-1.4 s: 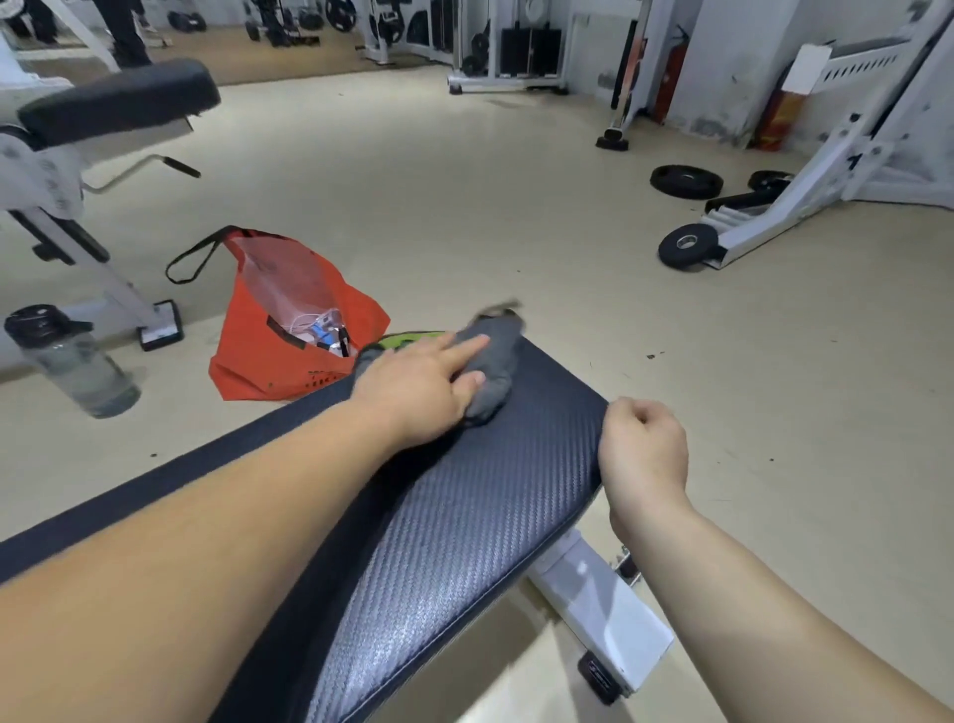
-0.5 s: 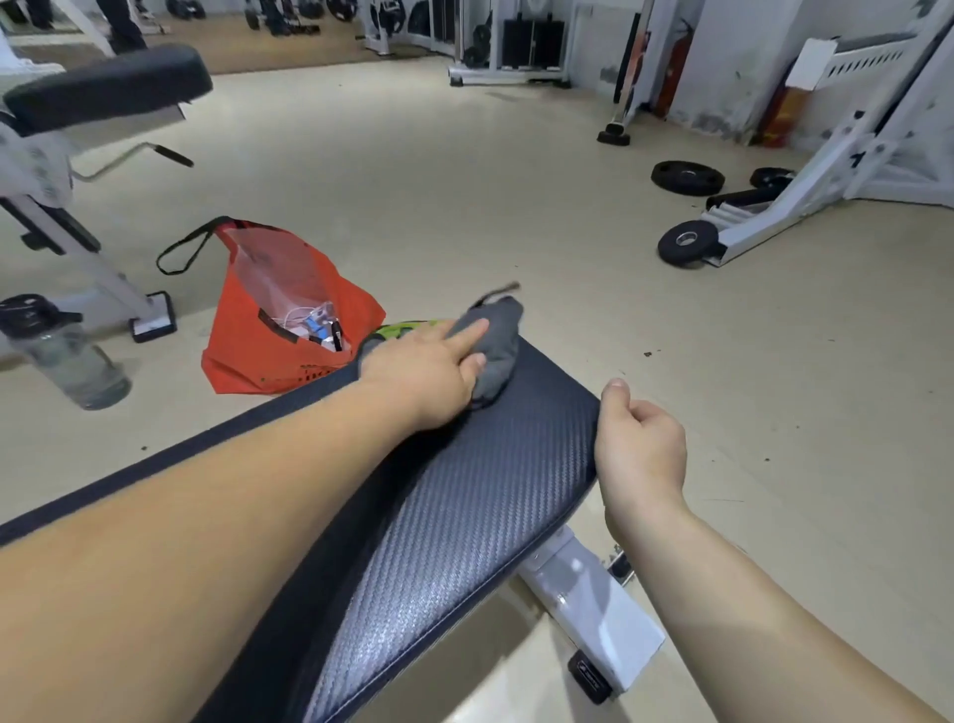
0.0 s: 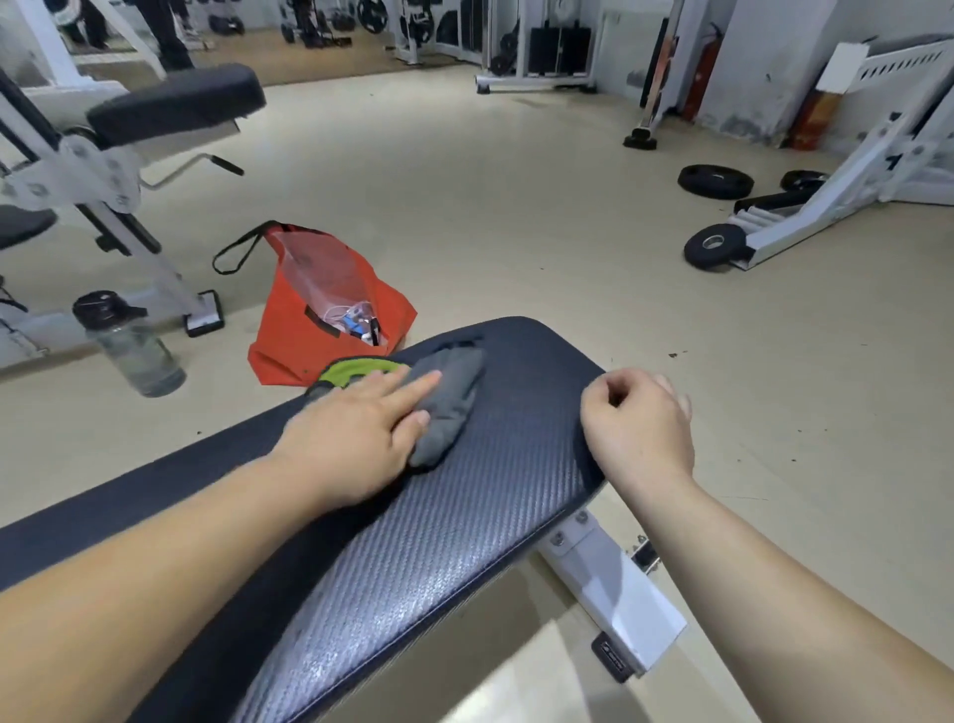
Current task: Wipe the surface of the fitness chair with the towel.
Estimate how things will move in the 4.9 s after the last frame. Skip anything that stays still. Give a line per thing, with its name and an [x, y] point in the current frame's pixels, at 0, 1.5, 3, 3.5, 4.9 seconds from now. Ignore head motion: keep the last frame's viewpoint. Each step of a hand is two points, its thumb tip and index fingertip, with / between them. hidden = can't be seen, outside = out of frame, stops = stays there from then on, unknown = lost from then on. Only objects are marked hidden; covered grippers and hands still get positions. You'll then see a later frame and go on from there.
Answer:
gray towel with green patch: [429, 394] [172, 621] [236, 705] [301, 551] [563, 439]
left hand: [419, 410]/[427, 369] [332, 700]/[267, 587] [208, 705]/[242, 673] [359, 629]/[344, 525] [612, 514]/[621, 465]
right hand: [606, 385]/[590, 391] [315, 487]/[319, 500] [318, 468]/[335, 498] [424, 414]/[431, 439] [597, 349]/[579, 356]

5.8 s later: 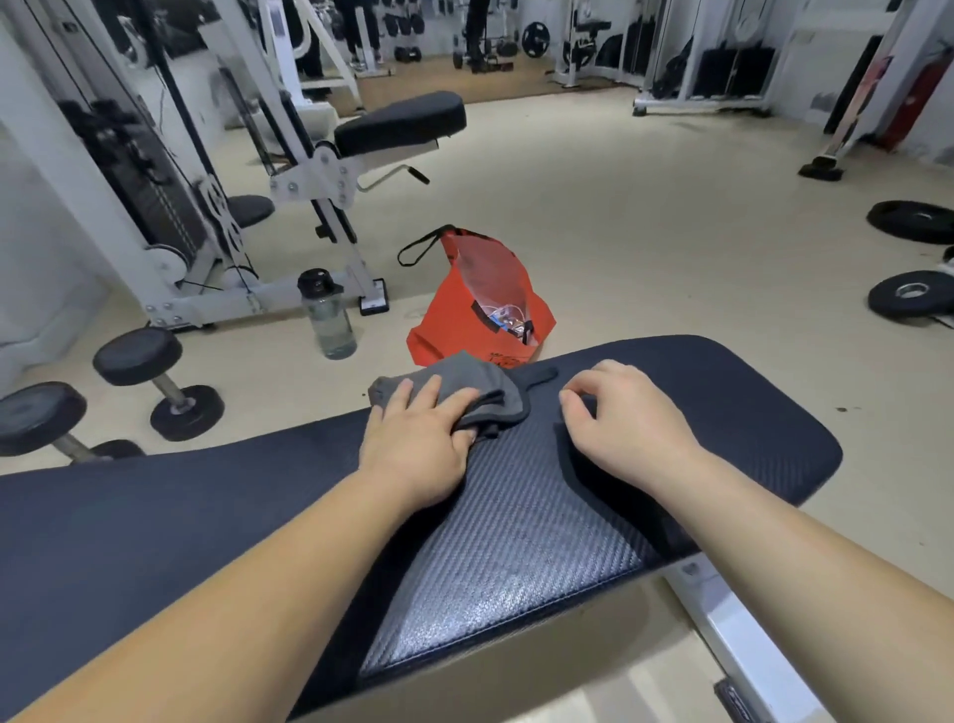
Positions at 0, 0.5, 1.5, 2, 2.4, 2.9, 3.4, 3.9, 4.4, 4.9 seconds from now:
gray towel with green patch: [462, 392] [477, 458] [383, 449] [211, 582] [81, 643] [195, 502] [127, 581] outside outside [27, 488]
left hand: [469, 425]/[475, 385] [493, 510]/[509, 456] [403, 488]/[423, 438] [215, 672]/[237, 592] outside/[116, 660] [216, 538]/[228, 477] [123, 636]/[156, 554] outside outside [48, 511]/[45, 477]
right hand: [568, 392]/[561, 402] [526, 403]/[540, 427] [412, 399]/[425, 412] [287, 464]/[300, 464] [177, 486]/[202, 489] [244, 448]/[260, 453] [189, 464]/[199, 467] [46, 592]/[82, 583] [51, 549]/[77, 528] [133, 463]/[152, 465]

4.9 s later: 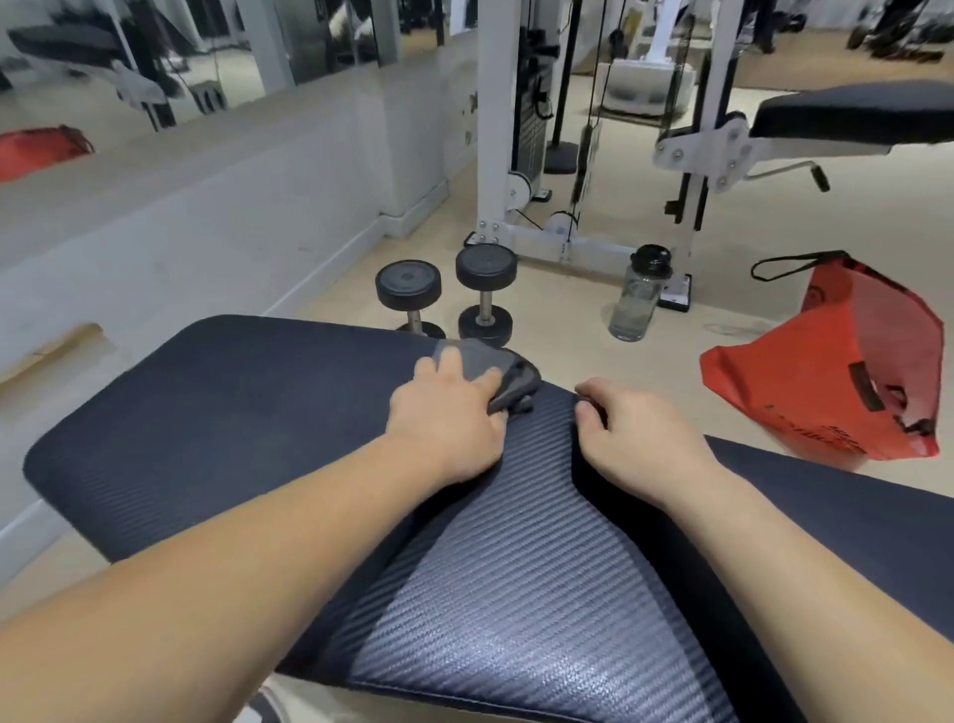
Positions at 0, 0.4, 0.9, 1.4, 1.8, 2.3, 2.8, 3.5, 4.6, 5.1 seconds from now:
gray towel with green patch: [489, 373] [428, 366] [366, 552] [201, 461] [186, 414] [302, 324] [237, 341] [403, 322] [142, 582] outside
left hand: [503, 403]/[494, 368] [446, 396]/[439, 364] [364, 608]/[391, 519] [176, 505]/[211, 445] [164, 450]/[201, 400] [320, 346]/[322, 319] [237, 369]/[250, 335] [390, 323]/[401, 316] [201, 615]/[144, 605] outside
right hand: [584, 401]/[577, 404] [567, 405]/[570, 410] [424, 464]/[424, 456] [317, 445]/[325, 444] [319, 388]/[324, 383] [420, 332]/[435, 343] [410, 337]/[430, 365] [408, 342]/[427, 369] [361, 510]/[367, 531] [710, 652]/outside

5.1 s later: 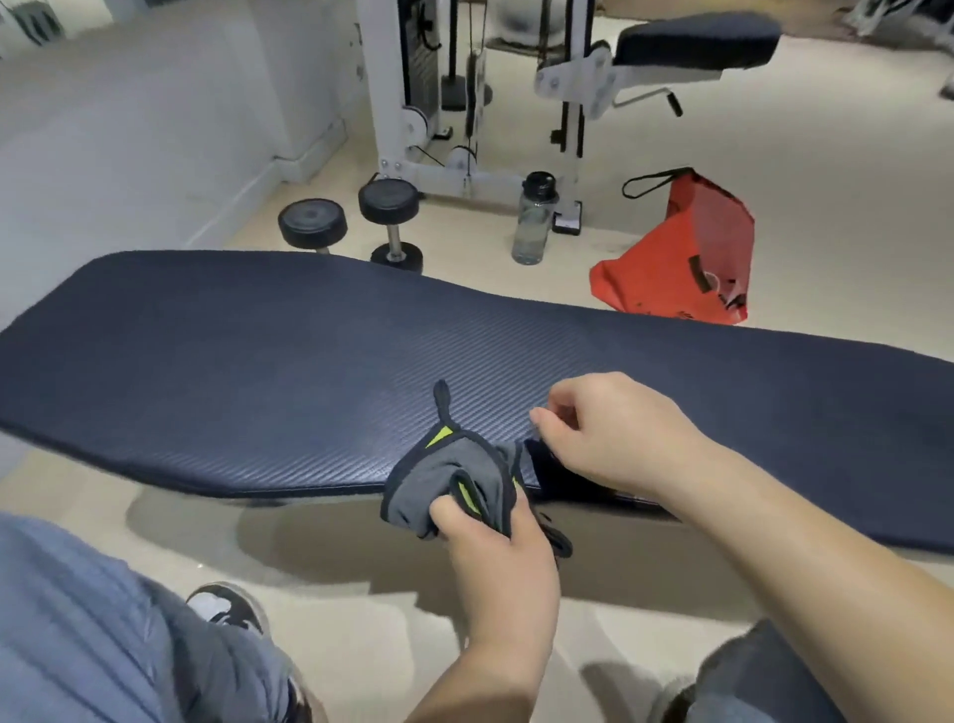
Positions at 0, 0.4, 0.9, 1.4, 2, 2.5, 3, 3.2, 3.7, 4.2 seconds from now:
gray towel with green patch: [455, 482] [578, 494] [575, 506] [918, 546] outside outside outside outside [789, 329] [598, 309]
left hand: [504, 480]/[471, 493] [661, 530]/[618, 508] [535, 468]/[561, 492] [799, 521]/[822, 539] [883, 481]/[895, 497] [894, 463]/[886, 471] [876, 458]/[876, 465] [832, 374]/[829, 382] [745, 334]/[753, 338] [526, 290]/[536, 300]
right hand: [537, 409]/[574, 439] [654, 559]/[644, 503] [621, 509]/[623, 473] outside outside outside outside outside [805, 304]/[791, 317] [604, 283]/[616, 302]

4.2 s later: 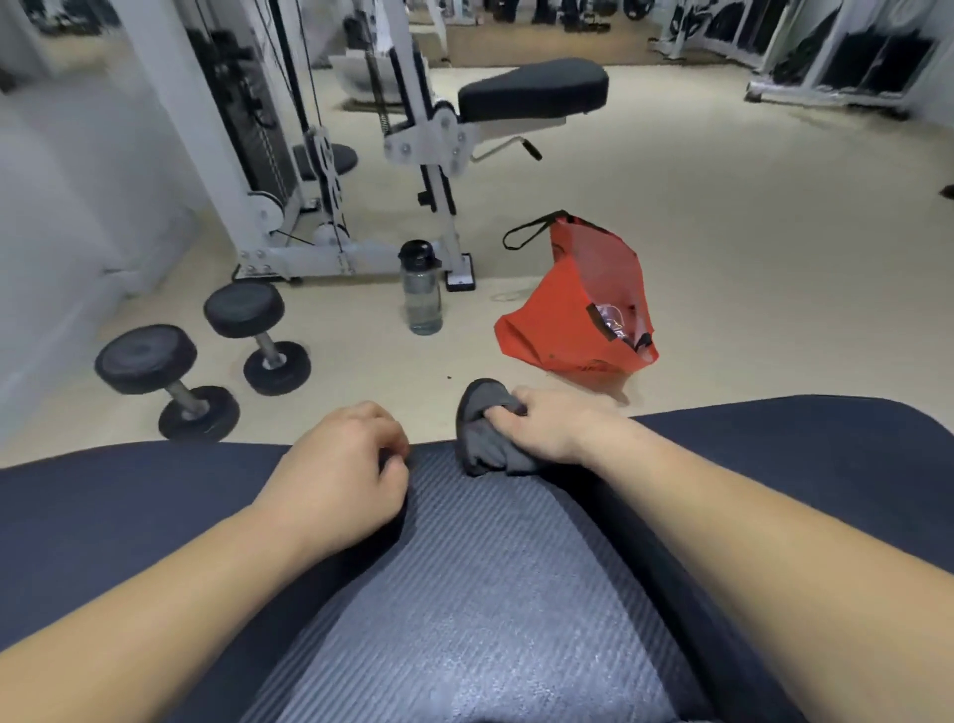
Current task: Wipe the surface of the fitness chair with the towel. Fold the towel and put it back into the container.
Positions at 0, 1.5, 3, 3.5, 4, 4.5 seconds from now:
left hand: [392, 455]/[408, 462] [274, 568]/[307, 553] unknown
right hand: [493, 403]/[515, 410] [499, 431]/[521, 408] unknown

